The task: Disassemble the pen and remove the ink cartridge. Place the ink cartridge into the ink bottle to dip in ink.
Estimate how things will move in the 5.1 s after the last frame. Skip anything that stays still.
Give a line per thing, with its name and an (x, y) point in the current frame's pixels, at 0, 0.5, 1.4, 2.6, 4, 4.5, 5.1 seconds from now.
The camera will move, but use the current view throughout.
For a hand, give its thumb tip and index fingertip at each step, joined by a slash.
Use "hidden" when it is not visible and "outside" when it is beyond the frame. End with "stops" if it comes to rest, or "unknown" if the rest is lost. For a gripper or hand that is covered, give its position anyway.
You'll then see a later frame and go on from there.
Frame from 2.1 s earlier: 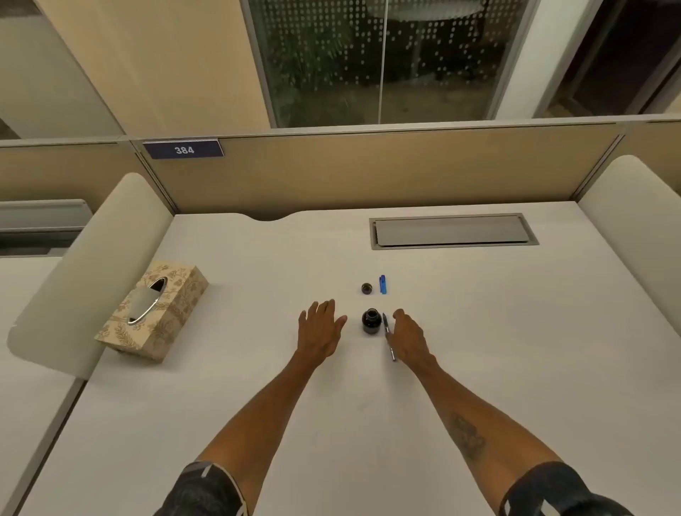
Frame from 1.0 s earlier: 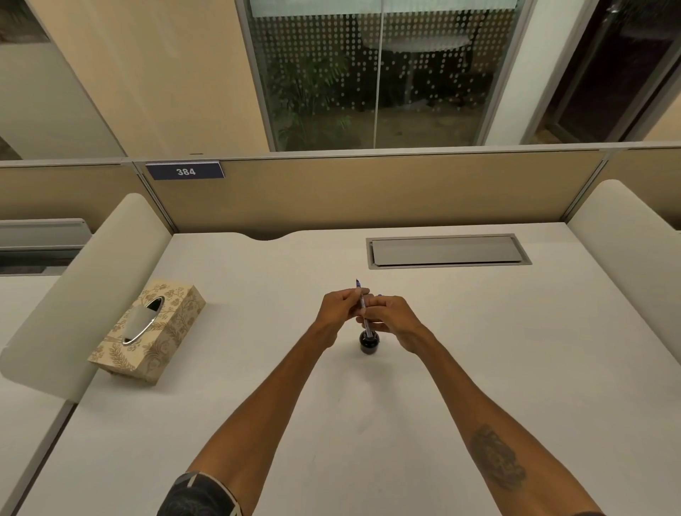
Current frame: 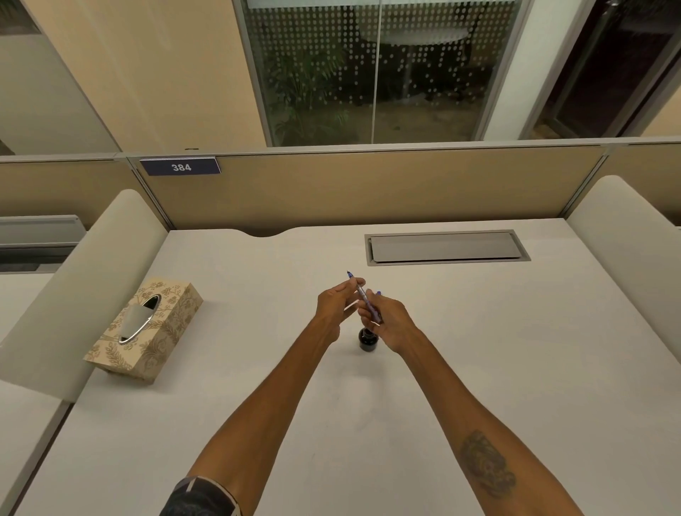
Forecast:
silver pen barrel with blue end: (372, 311) (368, 309) (371, 309) (372, 321) (322, 313) (344, 323) (354, 329)
ink cartridge with nib and red end: (358, 286) (352, 284) (353, 284) (339, 281) (386, 306) (385, 317) (376, 321)
left hand: (352, 281)/(363, 284) (349, 280)/(361, 283) (349, 280)/(361, 283) (328, 272)/(337, 269) (334, 303)/(342, 300) (359, 321)/(359, 318) (368, 328)/(364, 313)
right hand: (365, 291)/(358, 297) (363, 293)/(357, 297) (362, 292)/(357, 298) (368, 318)/(361, 313) (399, 306)/(396, 307) (393, 307)/(392, 312) (377, 316)/(378, 320)

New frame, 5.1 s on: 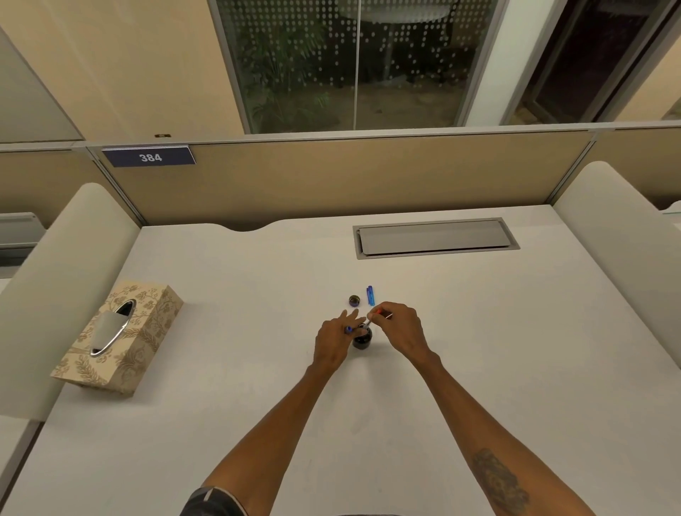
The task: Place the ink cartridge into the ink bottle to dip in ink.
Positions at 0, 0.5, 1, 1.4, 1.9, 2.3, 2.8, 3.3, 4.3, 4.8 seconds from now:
left hand: (363, 327)/(357, 311) (349, 328)/(358, 301) (366, 316)/(371, 309) (355, 326)/(359, 317) (356, 327)/(358, 321) (355, 329)/(358, 320) (353, 327)/(356, 321) (351, 328)/(359, 321) (352, 328)/(360, 316) (352, 328)/(359, 314)
right hand: (372, 314)/(372, 318) (368, 312)/(371, 314) (367, 313)/(371, 315) (369, 307)/(372, 311) (381, 310)/(374, 305) (376, 306)/(372, 302) (376, 307)/(386, 315) stops

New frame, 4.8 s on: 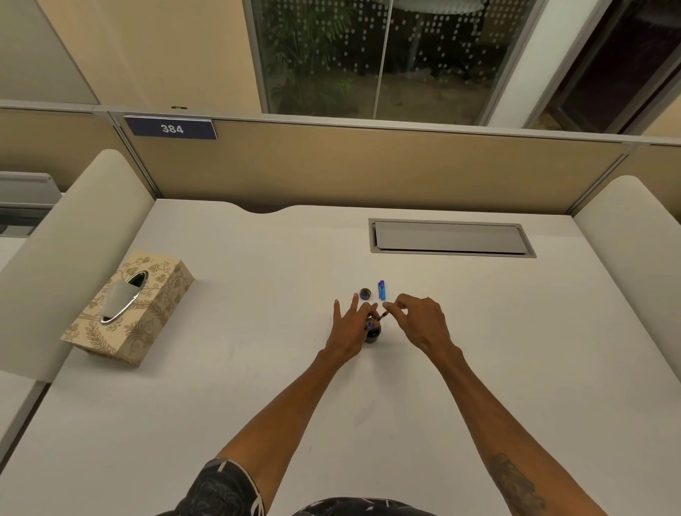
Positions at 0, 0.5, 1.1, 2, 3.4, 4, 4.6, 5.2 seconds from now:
silver pen barrel with blue end: (368, 326) (369, 325) (368, 326) (369, 326) (368, 326) (350, 307) (343, 318) (342, 320)
left hand: (364, 321)/(371, 308) (361, 322)/(373, 306) (361, 322)/(373, 303) (366, 323)/(373, 304) (364, 323)/(374, 303) (359, 301)/(358, 297) (351, 310)/(351, 315) (351, 311)/(350, 318)

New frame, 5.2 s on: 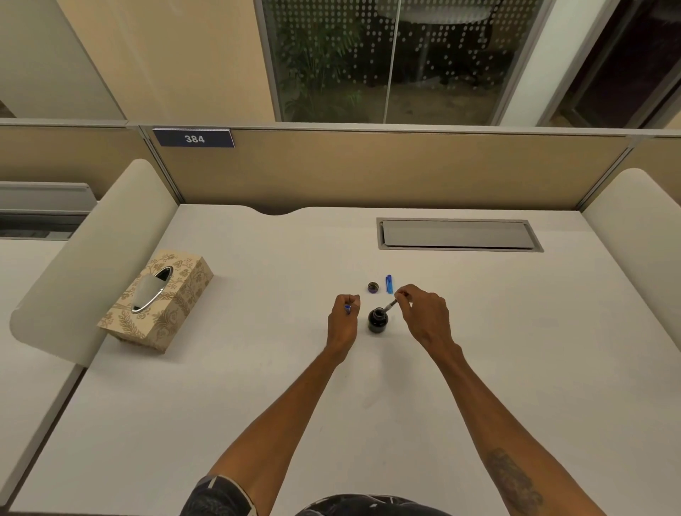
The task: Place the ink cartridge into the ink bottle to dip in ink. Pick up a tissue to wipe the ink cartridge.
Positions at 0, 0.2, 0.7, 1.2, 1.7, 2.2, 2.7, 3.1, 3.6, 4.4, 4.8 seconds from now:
silver pen barrel with blue end: (349, 307) (346, 307) (354, 298) (328, 281) (251, 293) (171, 319) (147, 322) (141, 323) (144, 316) (214, 290) (280, 277)
ink cartridge with nib and red end: (392, 304) (397, 303) (395, 281) (346, 272) (265, 287) (184, 310) (161, 312) (152, 311) (160, 307) (229, 282) (295, 274)
white tissue: (147, 288) (147, 288) (147, 288) (147, 288) (147, 288) (147, 288) (147, 288) (143, 291) (130, 272) (245, 262) (313, 246)
left hand: (357, 298)/(357, 306) (355, 297)/(354, 303) (367, 290)/(374, 289) (345, 268)/(347, 269) (259, 278)/(260, 283) (174, 304)/(179, 306) (149, 305)/(156, 307) (144, 306)/(150, 304) (147, 300)/(152, 298) (220, 273)/(228, 273) (289, 261)/(296, 263)
right hand: (401, 292)/(401, 296) (419, 297)/(414, 300) (409, 294)/(403, 292) (360, 286)/(351, 282) (297, 275)/(296, 272) (200, 281)/(201, 273) (160, 281)/(157, 266) (148, 282)/(148, 275) (139, 259)/(144, 258) (254, 250)/(250, 245) (316, 256)/(322, 247)

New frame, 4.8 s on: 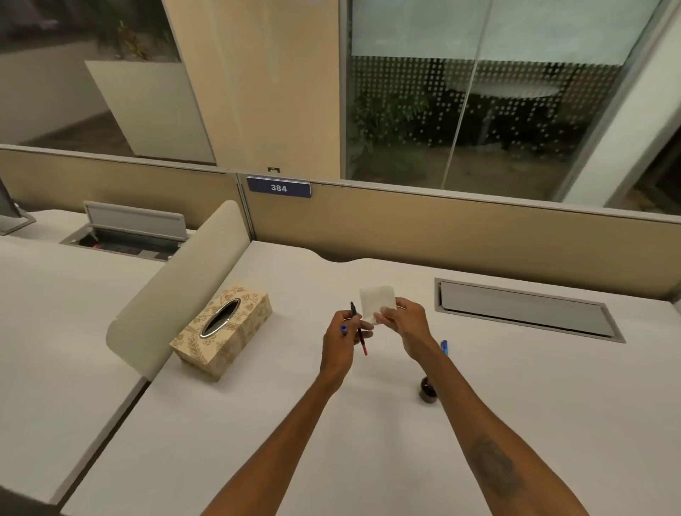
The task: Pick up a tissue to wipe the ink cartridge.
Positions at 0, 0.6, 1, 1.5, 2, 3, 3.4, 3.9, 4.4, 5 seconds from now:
silver pen barrel with blue end: (345, 329) (399, 335) (405, 336) (410, 337) (421, 340) (430, 332) (437, 331) (438, 324) (436, 319) (441, 324)
ink cartridge with nib and red end: (359, 329) (413, 338) (422, 337) (426, 339) (437, 343) (452, 341) (459, 349) (456, 342) (453, 339) (458, 343)
white tissue: (378, 302) (430, 310) (442, 328) (448, 327) (462, 330) (466, 325) (464, 324) (467, 318) stops
left hand: (356, 315)/(361, 317) (416, 324)/(417, 328) (420, 324)/(425, 326) (428, 326)/(430, 330) (438, 332)/(441, 335) (449, 326)/(459, 334) (461, 327)/(469, 333) (462, 324)/(467, 321) (465, 319)/(462, 319) (467, 323)/(469, 326)
right hand: (380, 313)/(386, 304) (430, 322)/(436, 307) (446, 334)/(440, 325) (455, 322)/(446, 322) (454, 325)/(458, 315) (483, 324)/(459, 317) (472, 320)/(456, 310) (475, 315)/(455, 313) (468, 310)/(461, 301) (468, 312)/(461, 306)

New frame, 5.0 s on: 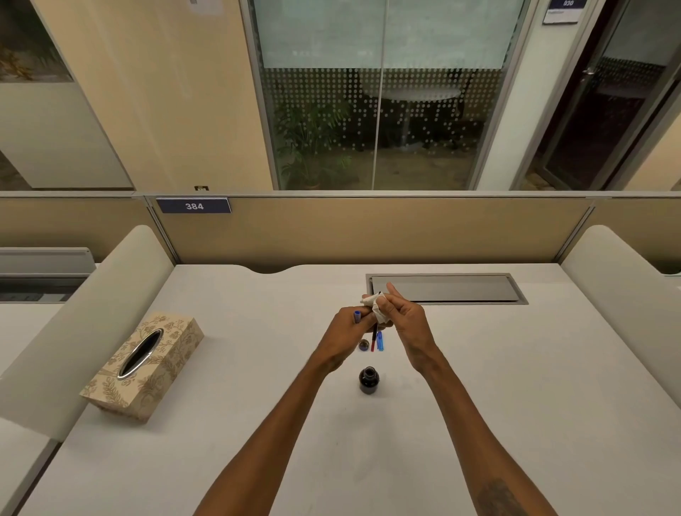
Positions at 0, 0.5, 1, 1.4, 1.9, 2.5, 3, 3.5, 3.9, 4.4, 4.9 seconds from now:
white tissue: (377, 306) (378, 306) (378, 306) (379, 304) (388, 307) (391, 310) (389, 306) (385, 306) (392, 304) (387, 306) (382, 304)
left hand: (378, 311)/(384, 313) (381, 310)/(382, 316) (381, 310)/(386, 313) (381, 316)/(376, 317) (371, 307)/(372, 304) (378, 312)/(373, 312) stops
right hand: (378, 300)/(369, 295) (379, 299)/(371, 294) (380, 301)/(370, 298) (384, 297)/(379, 294) (396, 307)/(394, 300) (391, 301)/(389, 295) (389, 302)/(386, 297) (386, 305)/(386, 298) (396, 303)/(396, 295) (388, 303)/(389, 299) (385, 305)/(385, 301)

